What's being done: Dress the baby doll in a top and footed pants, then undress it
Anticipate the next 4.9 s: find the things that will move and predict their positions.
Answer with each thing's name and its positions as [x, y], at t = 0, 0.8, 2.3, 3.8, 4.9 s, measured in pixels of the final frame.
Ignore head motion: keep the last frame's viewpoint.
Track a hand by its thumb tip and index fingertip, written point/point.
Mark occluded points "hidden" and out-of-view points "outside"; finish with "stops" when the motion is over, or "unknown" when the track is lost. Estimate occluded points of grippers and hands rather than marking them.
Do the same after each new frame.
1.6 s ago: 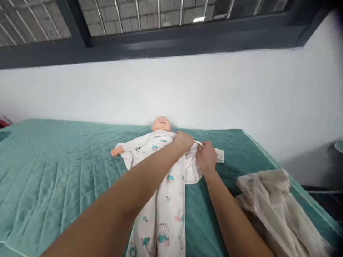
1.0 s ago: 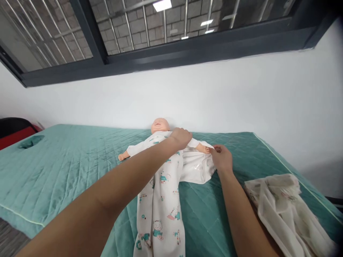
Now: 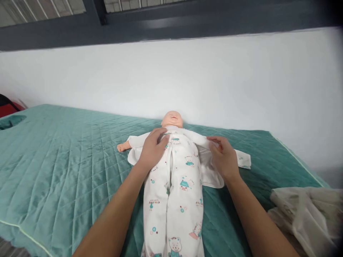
white pants with teal animal print: [173, 186] [172, 190] [171, 213] [172, 199] [170, 216]
left hand: [167, 135]/[169, 130] [170, 144]/[166, 141] [152, 159]/[154, 160] [159, 152]/[158, 149] [156, 183]/[154, 180]
right hand: [210, 143]/[209, 138] [179, 157]/[185, 135] [179, 162]/[190, 164] [185, 180]/[192, 166] [188, 192]/[197, 199]

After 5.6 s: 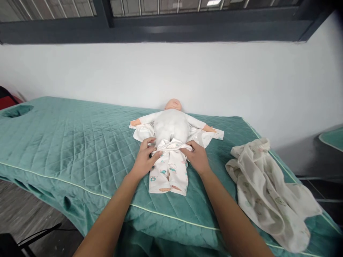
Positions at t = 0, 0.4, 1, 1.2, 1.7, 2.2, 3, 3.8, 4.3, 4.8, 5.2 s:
baby doll: [172, 128] [172, 128] [172, 128] [172, 128] [172, 128] [172, 128] [172, 128] [172, 128] [166, 128] [163, 120] [120, 114]
white pants with teal animal print: [169, 166] [168, 168] [168, 169] [168, 169] [169, 171] [166, 178] [159, 235] [124, 152] stops
left hand: [159, 151]/[157, 157] [161, 161]/[157, 158] [159, 158]/[156, 157] [160, 157]/[156, 158] [167, 196]/[158, 164] [154, 184]/[150, 180] [116, 197]/[110, 183] [118, 100]/[114, 94] [160, 134]/[160, 136] [152, 117]/[159, 124] [106, 114]/[114, 122]
right hand: [180, 147]/[184, 149] [181, 154]/[185, 160] [179, 164]/[186, 171] [179, 164]/[186, 171] [181, 167]/[186, 173] [177, 188]/[179, 186] [172, 247]/[192, 215] [125, 91]/[126, 91] [164, 116]/[175, 107] [166, 103]/[179, 103] [126, 99]/[139, 97]

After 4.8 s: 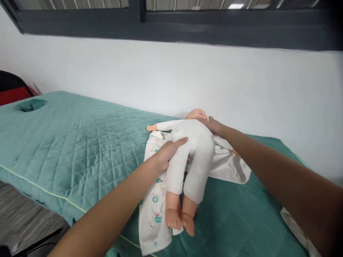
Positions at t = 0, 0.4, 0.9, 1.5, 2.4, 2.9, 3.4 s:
baby doll: [192, 138] [140, 125] [124, 125] stops
white pants with teal animal print: [155, 196] [155, 196] [155, 196] [163, 199] hidden hidden outside
white baby top: [226, 164] [226, 164] [226, 164] [210, 158] outside outside [241, 253]
left hand: [187, 139]/[190, 144] [128, 125]/[134, 134] unknown
right hand: [197, 117]/[208, 117] [149, 108]/[161, 105] [163, 118]/[169, 119] [202, 136]/[202, 135] outside/[321, 224] outside/[237, 216] unknown

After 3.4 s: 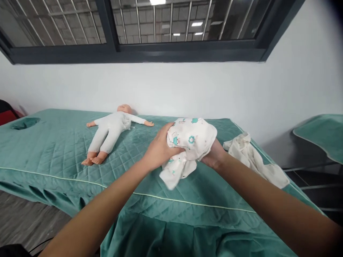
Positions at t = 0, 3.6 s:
left hand: [181, 149]/[174, 123] outside

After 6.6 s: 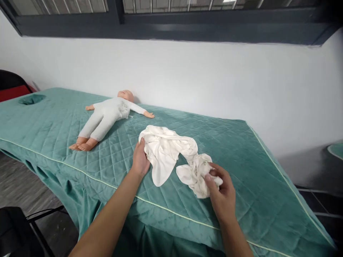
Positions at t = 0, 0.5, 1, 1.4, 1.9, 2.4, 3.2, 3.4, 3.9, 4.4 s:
cream baby top with faint print: [163, 150] [163, 152] [164, 152] [162, 153] [163, 151] [171, 142] [170, 167] [171, 164] [175, 148] [179, 143]
crumpled cream baby pants: [198, 175] [194, 174] [230, 176] [260, 178] [268, 182] stops
left hand: [146, 137]/[149, 134] [146, 138]/[149, 135] [147, 139]/[148, 136] [148, 135]/[146, 133] [179, 115]/[179, 114] [123, 100]/[134, 95] [163, 151]/[164, 147] [164, 146]/[161, 135] [168, 132]/[166, 123] [170, 128]/[166, 121]
right hand: [204, 174]/[208, 163] [196, 180]/[198, 180] unknown

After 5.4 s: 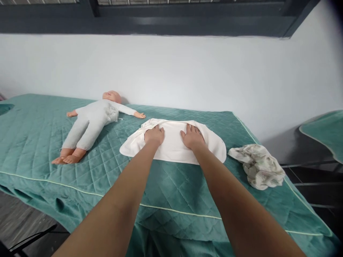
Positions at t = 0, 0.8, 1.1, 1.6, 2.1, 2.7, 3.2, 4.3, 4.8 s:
left hand: [162, 128]/[157, 126] [161, 128]/[158, 126] [160, 128]/[158, 127] [159, 129]/[157, 127] [161, 132]/[160, 130] [132, 135]/[128, 136] [126, 124]/[125, 126] [153, 152]/[152, 153] [128, 142]/[130, 138]
right hand: [182, 131]/[189, 124] [170, 137]/[176, 129] [170, 138]/[177, 130] [166, 130]/[172, 122] [167, 129]/[170, 123] [166, 138]/[168, 131] [155, 126]/[157, 122] [168, 127]/[167, 124] [152, 126]/[151, 123]

